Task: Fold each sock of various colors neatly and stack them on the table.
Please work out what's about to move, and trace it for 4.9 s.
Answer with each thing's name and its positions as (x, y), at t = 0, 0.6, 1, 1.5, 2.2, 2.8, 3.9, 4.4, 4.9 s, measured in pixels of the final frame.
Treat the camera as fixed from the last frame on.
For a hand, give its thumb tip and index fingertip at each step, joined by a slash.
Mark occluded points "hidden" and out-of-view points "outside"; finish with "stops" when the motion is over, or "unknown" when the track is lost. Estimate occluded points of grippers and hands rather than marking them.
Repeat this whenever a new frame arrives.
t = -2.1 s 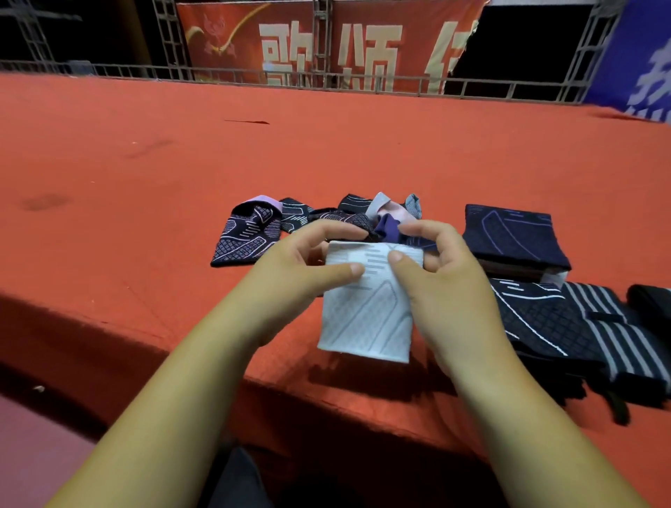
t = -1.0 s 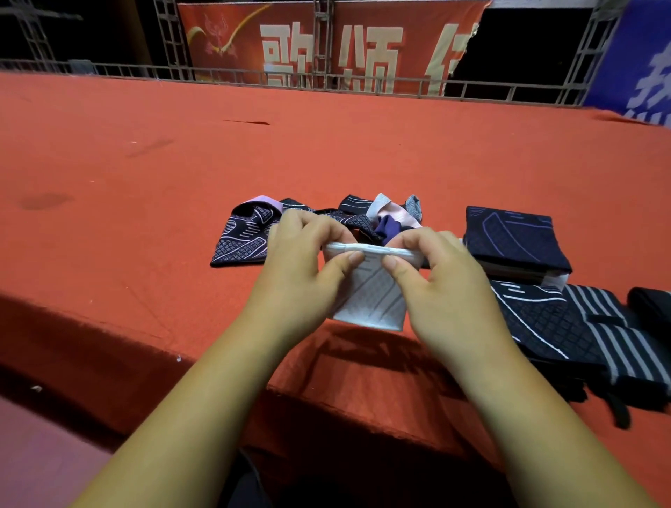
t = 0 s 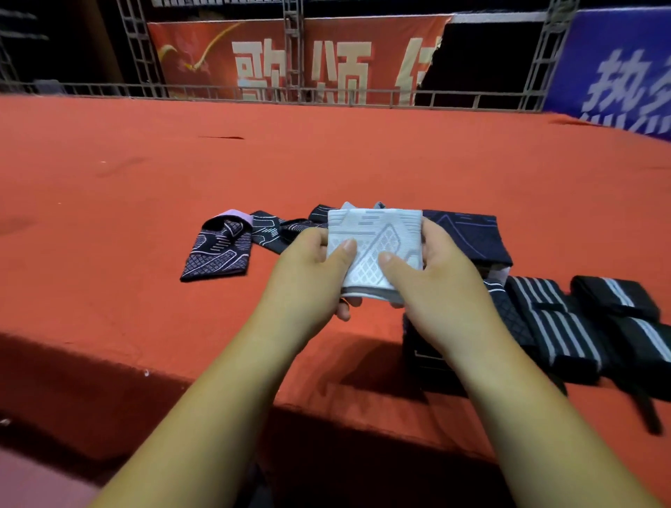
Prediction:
white sock with grey pattern: (372, 251) (463, 284) (458, 305) (446, 301) stops
black sock with lilac pattern: (219, 248) (219, 248) (219, 248) (219, 248) (220, 245) (304, 338) (302, 343) (316, 365) (306, 356)
left hand: (347, 241)/(349, 246) (448, 288)/(430, 256) (454, 311)/(429, 280) (395, 267)/(395, 270) (259, 287)/(247, 279) (293, 297)/(305, 294) (266, 250)/(274, 271) (294, 289)/(306, 284) (282, 249)/(289, 241)
right hand: (388, 254)/(391, 221) (472, 283)/(481, 253) (472, 310)/(471, 292) (448, 250)/(439, 247) (303, 309)/(294, 310) (326, 293)/(309, 311) (314, 300)/(304, 308) (312, 298)/(301, 298) (301, 290)/(306, 307)

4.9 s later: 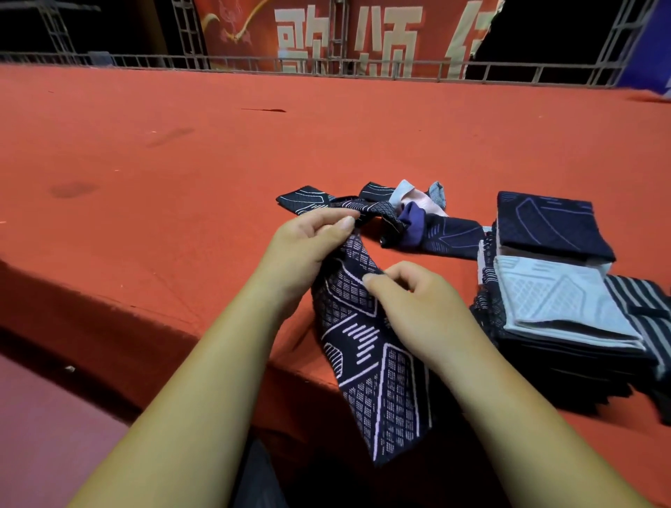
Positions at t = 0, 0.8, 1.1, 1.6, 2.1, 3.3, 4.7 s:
black sock with lilac pattern: (366, 344) (356, 313) (367, 317) (369, 295) (367, 289) (377, 278) (590, 195)
left hand: (349, 227)/(355, 218) (327, 234)/(344, 249) (352, 262)/(347, 236) (361, 265)/(366, 238) (361, 250)/(375, 243) (366, 283)/(358, 253) (538, 198)/(544, 171)
right hand: (371, 274)/(375, 292) (372, 287)/(385, 257) (396, 275)/(391, 252) (391, 262)/(395, 235) (397, 257)/(395, 248) (416, 256)/(419, 242) (652, 214)/(616, 183)

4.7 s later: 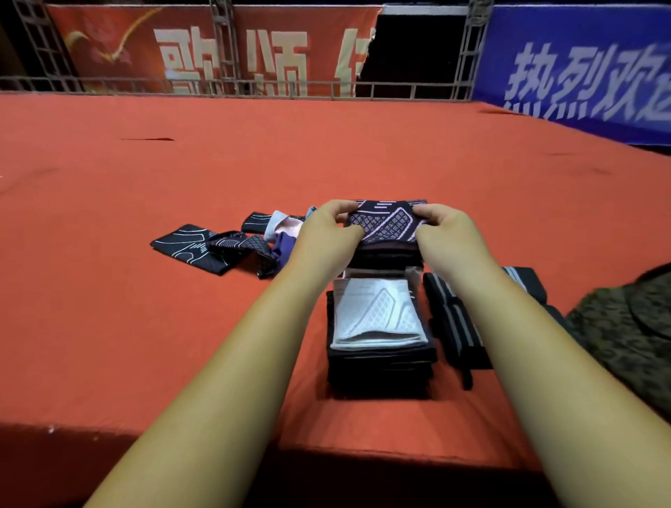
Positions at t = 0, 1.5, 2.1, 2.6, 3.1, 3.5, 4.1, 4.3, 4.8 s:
black sock with lilac pattern: (386, 224) (382, 239) stops
black sock with lilac pattern: (241, 248) (235, 246) (227, 302) (213, 296) (208, 323) (224, 312) (246, 290) (242, 287) (235, 293)
left hand: (355, 229)/(359, 205) (249, 257)/(257, 245) (193, 248)/(200, 268) (185, 279)/(200, 288) (183, 295)/(191, 306) (179, 291)/(181, 303) (202, 291)/(216, 285) (196, 291)/(207, 280) (174, 298)/(180, 284)
right hand: (429, 233)/(409, 209) (301, 267)/(277, 246) (234, 288)/(256, 251) (214, 312)/(233, 305) (212, 333)/(210, 329) (255, 326)/(246, 323) (269, 295)/(238, 276) (267, 292)/(242, 270) (257, 297)/(230, 277)

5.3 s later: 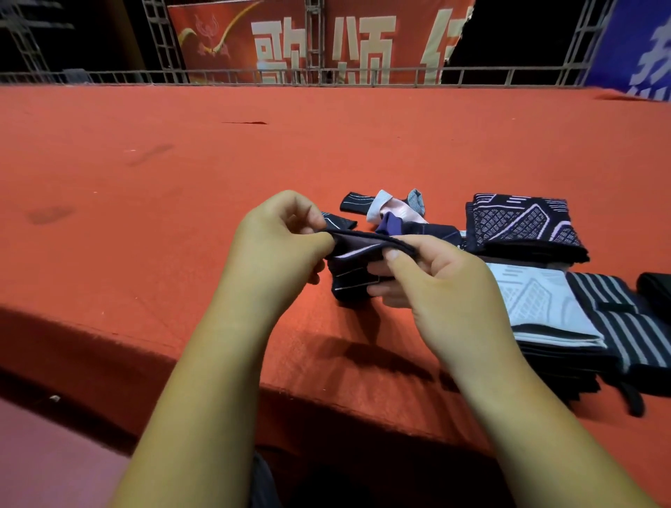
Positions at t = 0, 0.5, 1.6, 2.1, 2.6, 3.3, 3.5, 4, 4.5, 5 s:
black sock with lilac pattern: (359, 262) (367, 262) (360, 286) (364, 288) (372, 285) (415, 266) (425, 252) (433, 243) (432, 244) (447, 252)
left hand: (315, 249)/(319, 234) (342, 249)/(341, 255) (346, 254)/(349, 225) (342, 250)/(351, 237) (347, 236)/(352, 237) (390, 249)/(387, 251) (394, 224)/(374, 217) (377, 214)/(389, 218) (380, 211)/(386, 213) (385, 226)/(397, 219)
right hand: (396, 253)/(379, 244) (414, 225)/(397, 233) (394, 255)/(389, 234) (397, 249)/(393, 246) (407, 237)/(403, 233) (431, 231)/(455, 206) (446, 217)/(470, 218) (451, 224)/(433, 220) (455, 222)/(433, 218) (464, 225)/(471, 199)

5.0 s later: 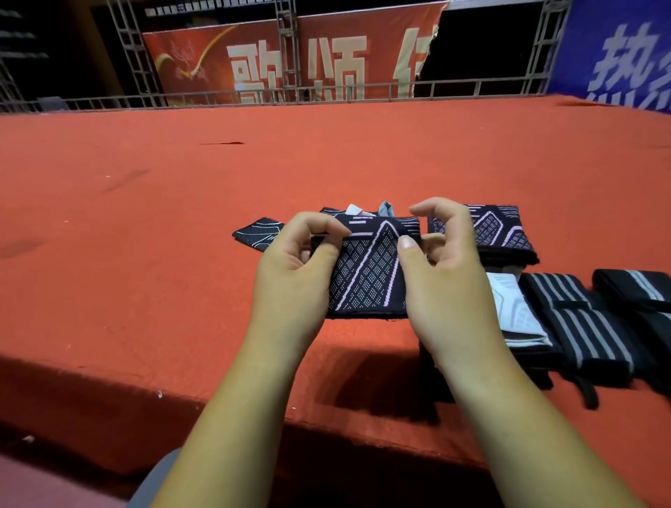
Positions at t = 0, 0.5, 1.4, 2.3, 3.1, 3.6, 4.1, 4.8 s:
black sock with lilac pattern: (369, 267) (393, 256) (509, 305) (489, 297) stops
navy sock with purple lines and white tag: (375, 242) (375, 242) (375, 242) (375, 242) (363, 249) (358, 326) (358, 317) (363, 333)
left hand: (336, 242)/(345, 235) (358, 242)/(365, 213) (468, 294)/(453, 265) (373, 280)/(365, 259) (349, 210)/(359, 191) (335, 248)/(353, 224) (321, 227)/(326, 210) (305, 222)/(335, 233)
right hand: (408, 237)/(409, 213) (413, 236)/(407, 202) (487, 291)/(480, 272) (425, 254)/(418, 255) (356, 274)/(360, 236) (370, 274)/(348, 271) (369, 270)/(343, 245) (387, 254)/(369, 266)

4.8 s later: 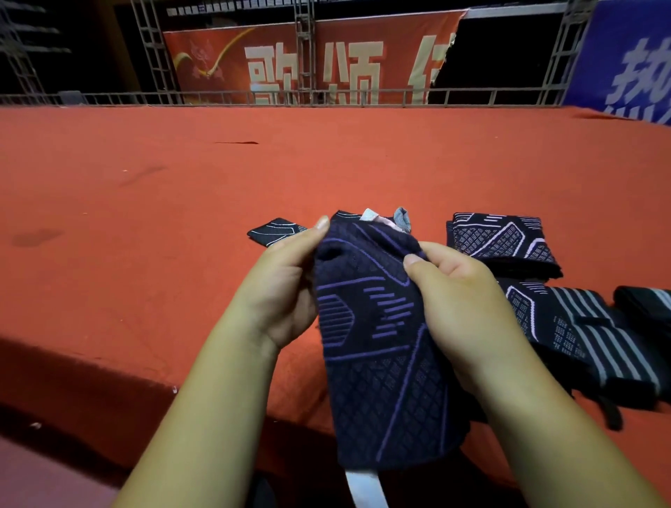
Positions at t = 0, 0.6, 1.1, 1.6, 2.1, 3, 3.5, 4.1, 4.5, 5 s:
navy sock with purple lines and white tag: (384, 340) (381, 338) (370, 303) (370, 293) (370, 289) (438, 278) (475, 274) (492, 298) (491, 309) (531, 314)
left hand: (330, 226)/(357, 238) (274, 202)/(320, 215) (340, 236)/(329, 211) (360, 267)/(367, 240) (358, 255)/(360, 238) (407, 228)/(419, 251) (446, 208)/(424, 241) (481, 274)/(443, 254) (473, 276)/(449, 272) (348, 276)/(352, 279)
right hand: (413, 261)/(393, 273) (393, 261)/(368, 250) (408, 251)/(426, 218) (396, 267)/(394, 239) (398, 262)/(398, 248) (482, 227)/(473, 240) (533, 248)/(526, 250) (565, 280)/(566, 274) (538, 292)/(564, 271) (386, 290)/(374, 282)

